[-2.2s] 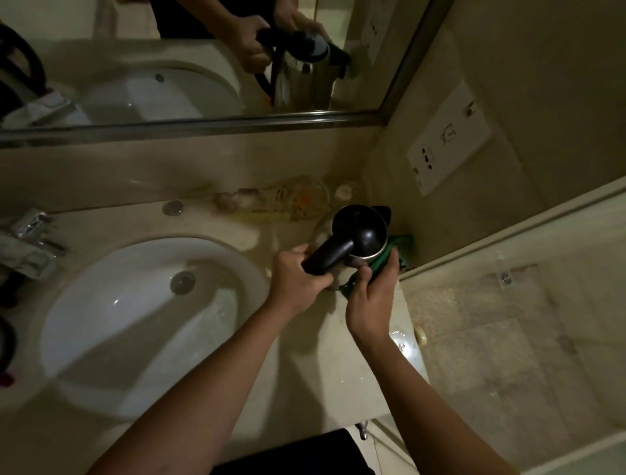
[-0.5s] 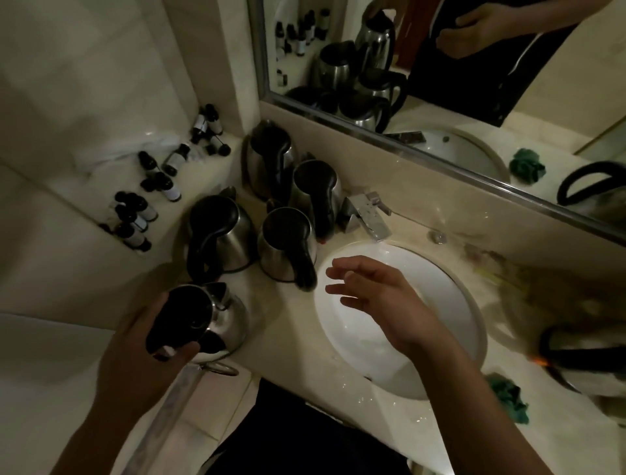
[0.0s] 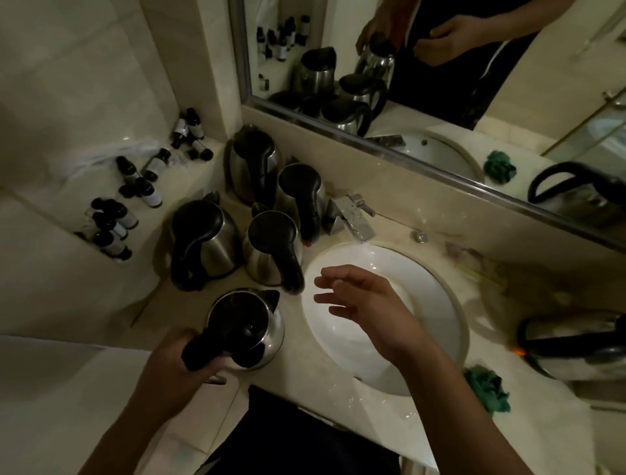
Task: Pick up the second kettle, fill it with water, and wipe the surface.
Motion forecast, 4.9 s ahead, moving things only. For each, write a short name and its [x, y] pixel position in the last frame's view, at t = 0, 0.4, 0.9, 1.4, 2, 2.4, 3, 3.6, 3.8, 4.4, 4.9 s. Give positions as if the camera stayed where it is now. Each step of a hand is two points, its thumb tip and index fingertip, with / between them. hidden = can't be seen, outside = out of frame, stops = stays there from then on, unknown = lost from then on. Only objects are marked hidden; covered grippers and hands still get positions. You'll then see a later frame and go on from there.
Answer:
steel kettle with black handle: [243, 330] [339, 327] [403, 299] [403, 288] [381, 296] [372, 287] [367, 273] [365, 262] [358, 259] stops
left hand: [232, 360]/[213, 352] [312, 342]/[310, 334] [357, 279]/[378, 287] [371, 276]/[385, 271] [358, 292]/[365, 288] [359, 298]/[356, 277] [353, 288]/[347, 275] [353, 281]/[347, 281] [363, 272]/[345, 247] [360, 275]/[347, 262] [362, 274]/[344, 263]
right hand: [337, 287]/[323, 276] [368, 276]/[362, 262] [427, 254]/[418, 247] [421, 244]/[426, 237] [391, 236]/[385, 205] [361, 204]/[355, 207] [384, 215]/[367, 205] [350, 279]/[385, 254] [345, 275]/[377, 251] [351, 282]/[375, 247] [352, 282]/[376, 248]

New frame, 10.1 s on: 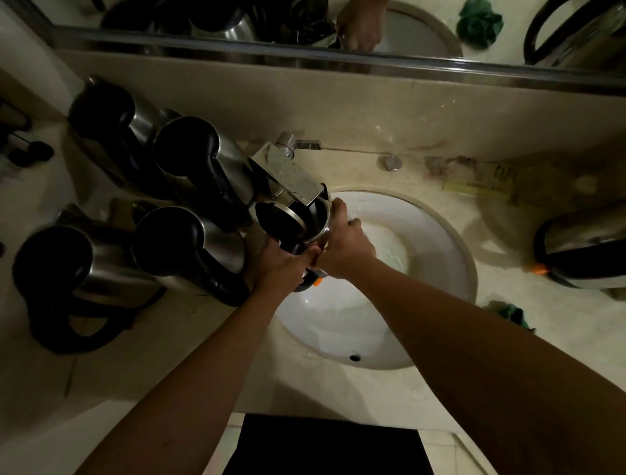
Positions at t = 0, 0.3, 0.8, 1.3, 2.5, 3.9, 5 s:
steel kettle with black handle: [294, 228] [300, 228] [300, 227] [304, 227] stops

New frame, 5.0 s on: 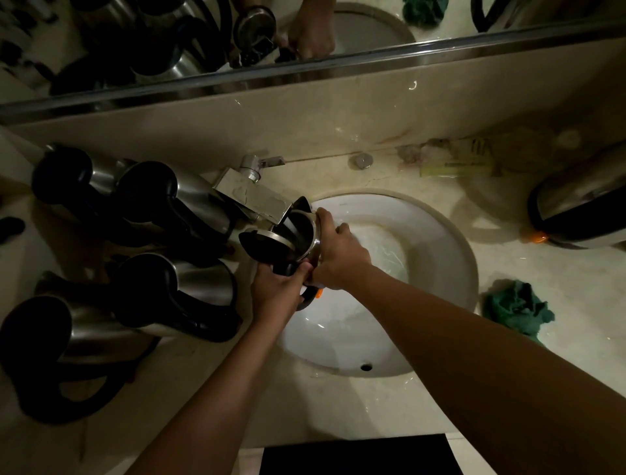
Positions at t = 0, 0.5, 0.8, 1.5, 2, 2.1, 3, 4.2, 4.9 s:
green cloth: [517, 309] [517, 309] [517, 309] [517, 309] [517, 309] [517, 309] [517, 309] [445, 281] [265, 234]
steel kettle with black handle: [289, 244] [289, 245] [289, 244] [290, 244] [308, 250] [308, 250] [353, 281] [345, 278] [261, 312]
left hand: [306, 263]/[284, 253] [308, 264]/[285, 254] [305, 267]/[284, 255] [306, 265]/[286, 254] [305, 270]/[286, 261] [307, 268]/[286, 259] [356, 301]/[327, 259] [329, 299]/[324, 292] [274, 336]/[257, 368]
right hand: [306, 277]/[319, 213] [305, 279]/[320, 213] [304, 278]/[318, 212] [305, 282]/[319, 213] [290, 181]/[290, 153] [276, 176]/[280, 155] [353, 297]/[360, 253] [462, 270]/[448, 254] [233, 261]/[251, 213]

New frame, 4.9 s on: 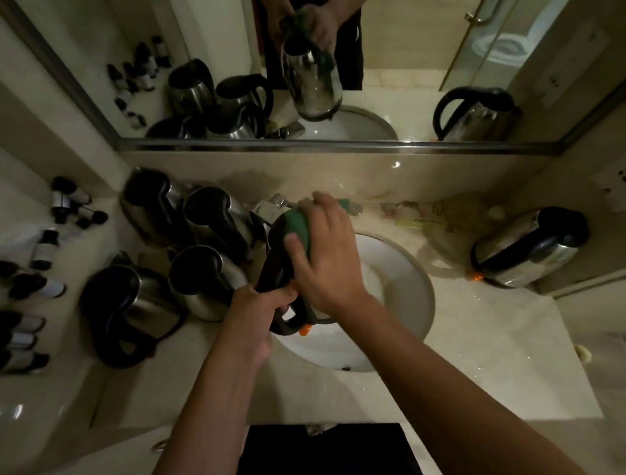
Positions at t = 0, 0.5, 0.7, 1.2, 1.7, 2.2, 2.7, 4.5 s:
green cloth: [305, 225] [314, 226] [347, 255] [345, 241] [341, 235] [357, 260] [345, 232] hidden
steel kettle with black handle: [296, 269] [297, 275] [303, 260] [301, 255] [305, 251] [312, 245] [309, 251] [345, 231]
left hand: [300, 288]/[292, 298] [298, 284]/[287, 300] [293, 277]/[277, 300] [294, 276]/[291, 285] [294, 274]/[299, 263] [310, 268]/[304, 273] [317, 270]/[305, 287] [307, 252]/[299, 235]
right hand: [291, 233]/[299, 214] [295, 254]/[298, 215] [353, 225]/[345, 212] [348, 220]/[344, 205] [341, 208]/[332, 189] [369, 241]/[368, 221] [339, 236]/[352, 207] [324, 248]/[310, 247]

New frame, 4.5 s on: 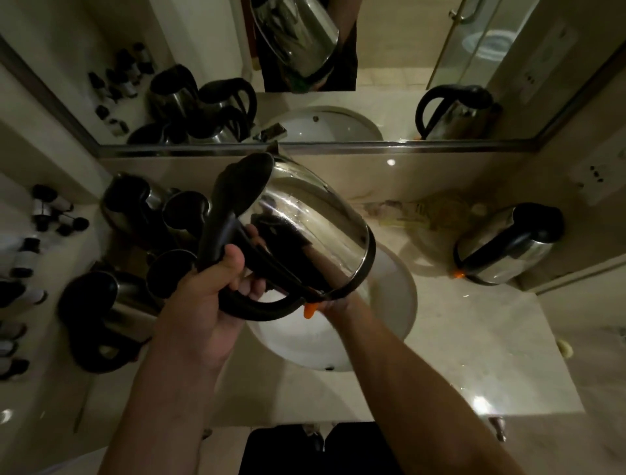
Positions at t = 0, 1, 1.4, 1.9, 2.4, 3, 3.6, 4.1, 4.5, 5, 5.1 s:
green cloth: hidden [327, 242] [328, 251] [334, 258] [369, 239] [354, 279] [287, 174] [235, 197] [301, 185] [343, 201] [233, 290]
steel kettle with black handle: [295, 233] [280, 251] [275, 249] [269, 247] [282, 240] [277, 228] [259, 244] [265, 255] [272, 242] [283, 244] [290, 259]
left hand: [249, 255]/[256, 238] [270, 277]/[273, 265] [272, 278]/[267, 268] [251, 284]/[244, 278] [241, 281]/[242, 263] [246, 278]/[230, 285] [255, 280]/[245, 279] [250, 286]/[234, 282] [234, 283]/[232, 278] [210, 272]/[219, 263] [214, 281]/[206, 275]
right hand: [295, 250]/[282, 249] [331, 219]/[323, 214] [340, 227]/[327, 229] [296, 297]/[323, 256] [323, 240]/[317, 236] [340, 284]/[335, 275] [255, 250]/[242, 210] [241, 245]/[225, 212] [321, 171]/[297, 181] [299, 198]/[298, 201] [315, 226]/[314, 231]

